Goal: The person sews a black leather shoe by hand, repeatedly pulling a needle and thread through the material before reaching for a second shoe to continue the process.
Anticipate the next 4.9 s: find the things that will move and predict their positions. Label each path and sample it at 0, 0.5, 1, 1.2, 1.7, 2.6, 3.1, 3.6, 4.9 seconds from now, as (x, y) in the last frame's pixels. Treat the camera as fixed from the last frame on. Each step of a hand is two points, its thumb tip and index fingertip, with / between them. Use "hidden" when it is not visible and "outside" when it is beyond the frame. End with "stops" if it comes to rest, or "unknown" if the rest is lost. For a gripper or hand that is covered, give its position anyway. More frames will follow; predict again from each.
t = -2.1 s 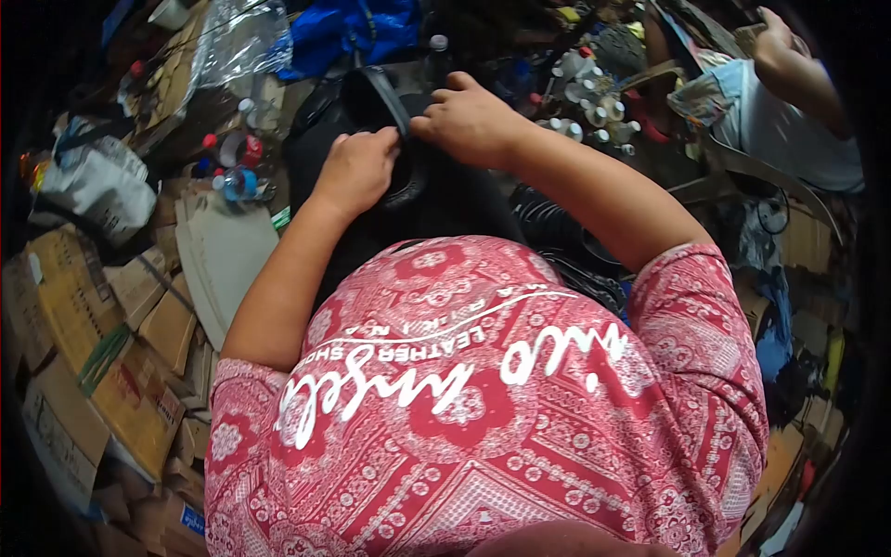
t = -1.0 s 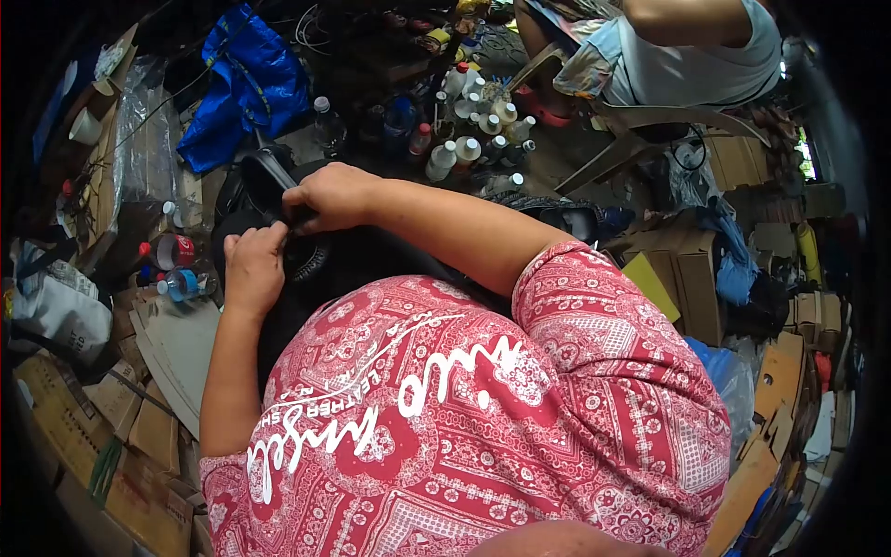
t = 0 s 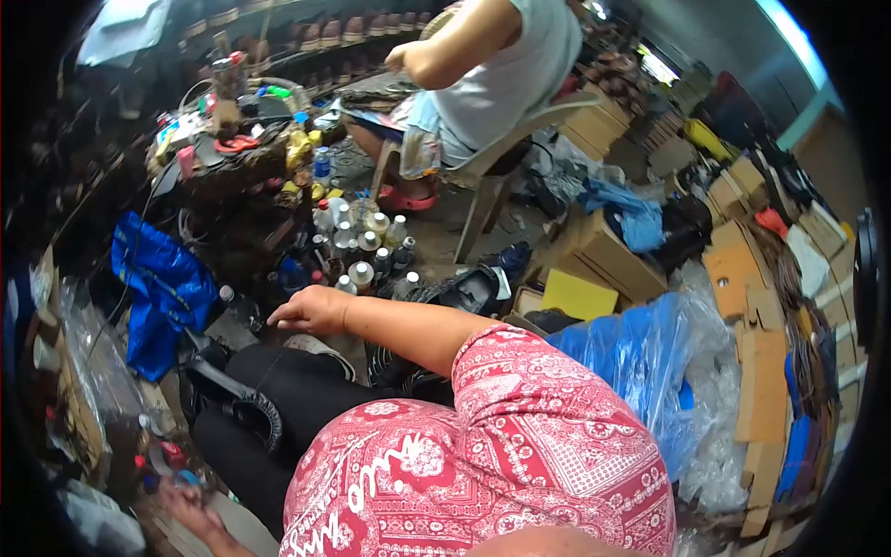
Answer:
left hand: (164, 483)/(166, 472) (226, 383)/(207, 373) (246, 396)/(237, 388) (246, 404)/(240, 396) (253, 411)/(243, 392) (247, 411)/(240, 390) (200, 426)/(188, 413) (201, 470)/(193, 484) (242, 393)/(235, 381)
right hand: (283, 329)/(274, 325) (314, 335)/(294, 331) (275, 358)/(262, 353) (264, 364)/(253, 363) (267, 374)/(258, 376) (261, 390)/(257, 389) (257, 388)/(263, 381) (263, 376)/(276, 361) (256, 388)/(252, 373)

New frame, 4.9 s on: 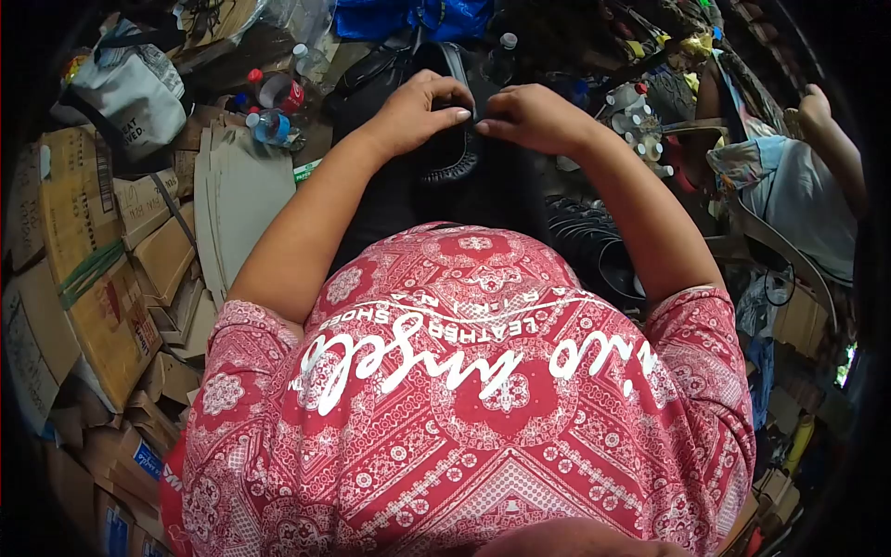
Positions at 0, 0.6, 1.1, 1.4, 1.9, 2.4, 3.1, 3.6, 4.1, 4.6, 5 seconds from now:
sewing needle with thread: hidden (512, 111) (480, 118) (477, 120) (471, 123) (456, 126) (460, 127) (469, 121) (472, 123) (482, 125) hidden
left hand: (461, 114)/(464, 99) (460, 122)/(466, 109) (455, 127)/(460, 116) (457, 124)/(462, 114) (457, 122)/(457, 111) (427, 128)/(436, 120) (430, 140)/(442, 126) (435, 132)/(436, 119) (447, 133)/(443, 122) (427, 143)/(428, 139) (430, 138)/(432, 140)
right hand: (485, 127)/(491, 113) (530, 121)/(529, 124) (502, 119)/(486, 113) (496, 112)/(485, 111) (483, 128)/(474, 117) (494, 125)/(478, 121) (496, 133)/(477, 119) (485, 133)/(471, 115) (478, 125)/(471, 117) (495, 124)/(500, 125) (488, 128)/(485, 123)

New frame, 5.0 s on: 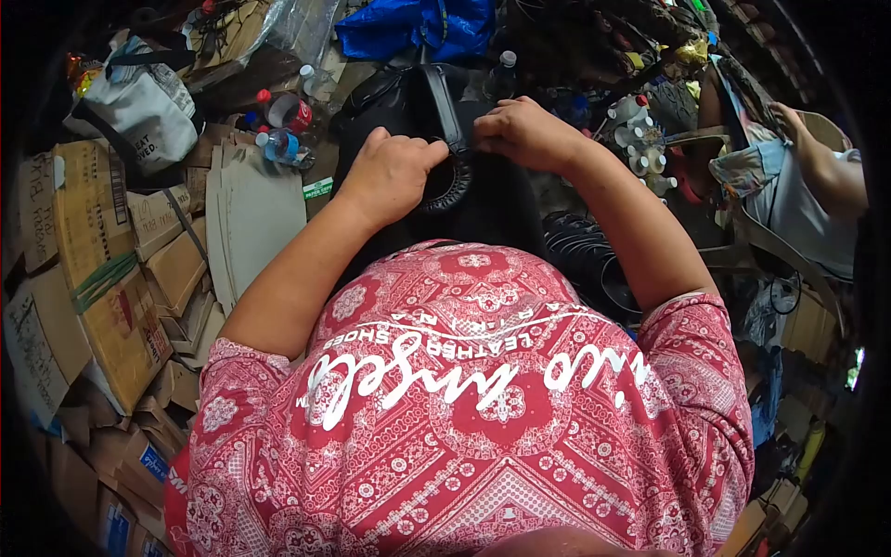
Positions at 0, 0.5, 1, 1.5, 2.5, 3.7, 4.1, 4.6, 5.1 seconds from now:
left hand: (426, 160)/(429, 162) (404, 129)/(404, 124) (321, 182)/(304, 184) (200, 175)/(180, 160) (75, 205)/(76, 135) (372, 180)/(380, 152) (404, 184)/(408, 161) stops
right hand: (483, 149)/(480, 143) (527, 60)/(512, 63) (568, 158)/(584, 163) (565, 165)/(564, 150) (465, 231)/(465, 197) (711, 59)/(718, 57) outside/(694, 13) outside/(699, 14) outside/(690, 12)

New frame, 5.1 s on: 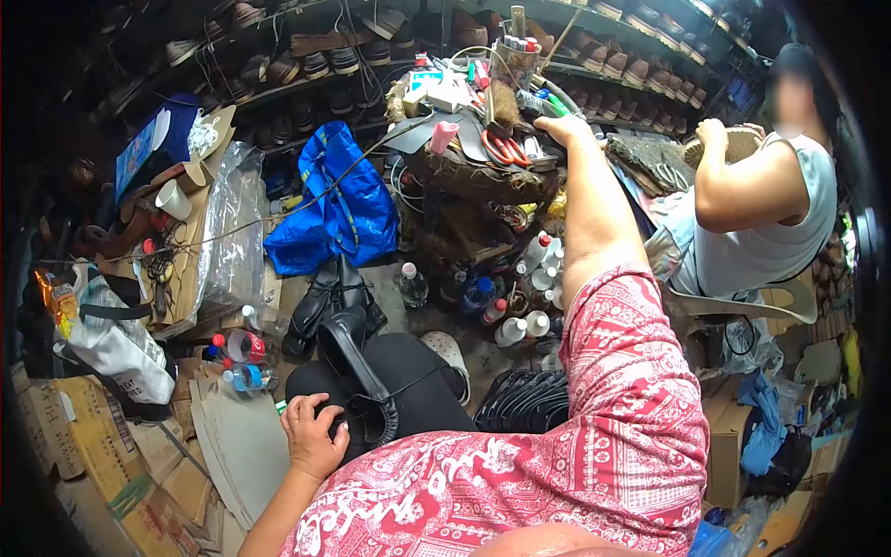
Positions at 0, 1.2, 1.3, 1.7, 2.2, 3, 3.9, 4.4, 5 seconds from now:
black leather shoe: (358, 382) (366, 376) (369, 372) (365, 376) (363, 379) (363, 377) (377, 365) (379, 366) (376, 374)
sewing needle with thread: hidden hidden hidden hidden hidden (382, 398) (408, 379) (410, 383) (403, 390)
left hand: (343, 430)/(338, 415) (356, 391)/(342, 364) (366, 384)/(354, 355) (361, 403)/(365, 385) (362, 417)/(367, 408) (361, 416)/(360, 404) (385, 386)/(393, 370) (388, 388)/(398, 374) (393, 409)/(383, 392)
right hand: (535, 124)/(558, 124) (414, 385)/(412, 370) (398, 397)/(394, 378) (467, 344)/(472, 331) (506, 315)/(505, 297) (406, 400)/(394, 394) (415, 385)/(408, 381) (415, 388)/(409, 383) (427, 386)/(408, 385)

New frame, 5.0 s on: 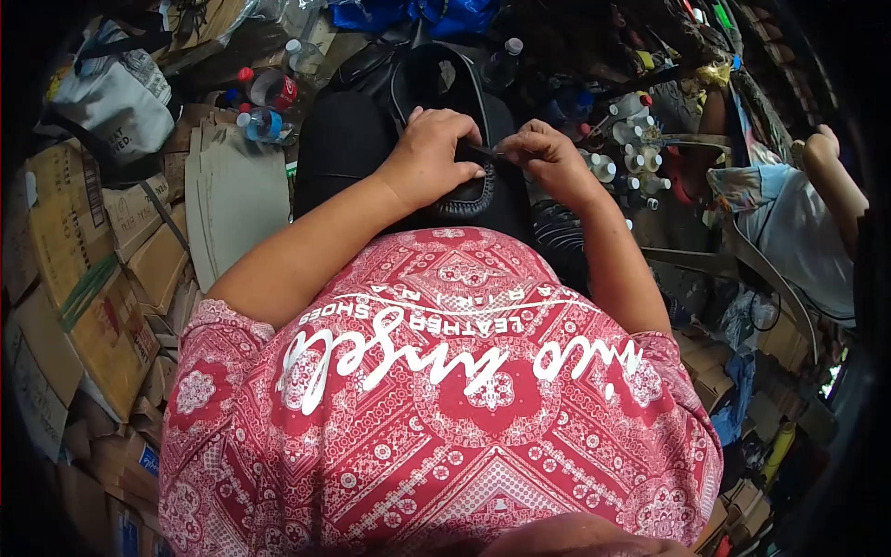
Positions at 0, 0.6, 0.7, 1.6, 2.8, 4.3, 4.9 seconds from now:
black leather shoe: (448, 131) (512, 124) (512, 125) hidden (514, 126) (495, 120) (433, 131)
sewing needle with thread: (487, 153) (523, 161) (520, 162) (517, 160) (517, 157) hidden (454, 137)
left hand: (473, 169)/(471, 142) (495, 164)/(500, 154) (492, 167)/(497, 157) unknown
right hand: (517, 160)/(499, 149) (535, 174)/(526, 162) (536, 177)/(525, 162) (530, 173)/(524, 160) (523, 170)/(519, 161) (516, 158)/(510, 149) (484, 163)/(479, 152)

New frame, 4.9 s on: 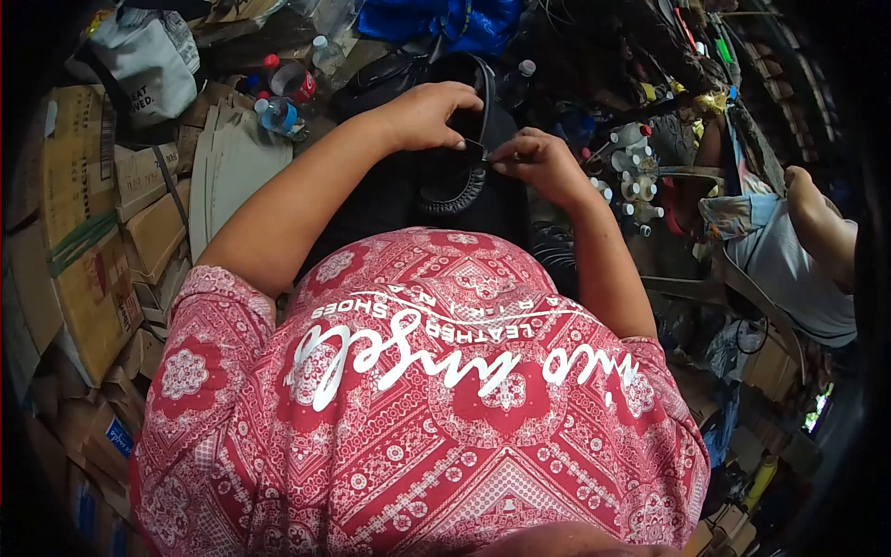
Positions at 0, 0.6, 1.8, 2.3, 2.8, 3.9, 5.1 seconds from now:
sewing needle with thread: (475, 143) (471, 144) (403, 142) hidden hidden hidden hidden
left hand: (457, 138)/(475, 98) (459, 155)/(466, 135) (377, 143)/(378, 135) (230, 66)/(231, 79) (339, 86)/(333, 66) (496, 150)/(480, 139) (479, 140)/(476, 131)
right hand: (501, 170)/(496, 159) (484, 163)/(490, 161) (476, 154)/(477, 130) (478, 149)/(483, 131) (486, 164)/(481, 149) (734, 197)/(722, 147) (527, 176)/(522, 160)

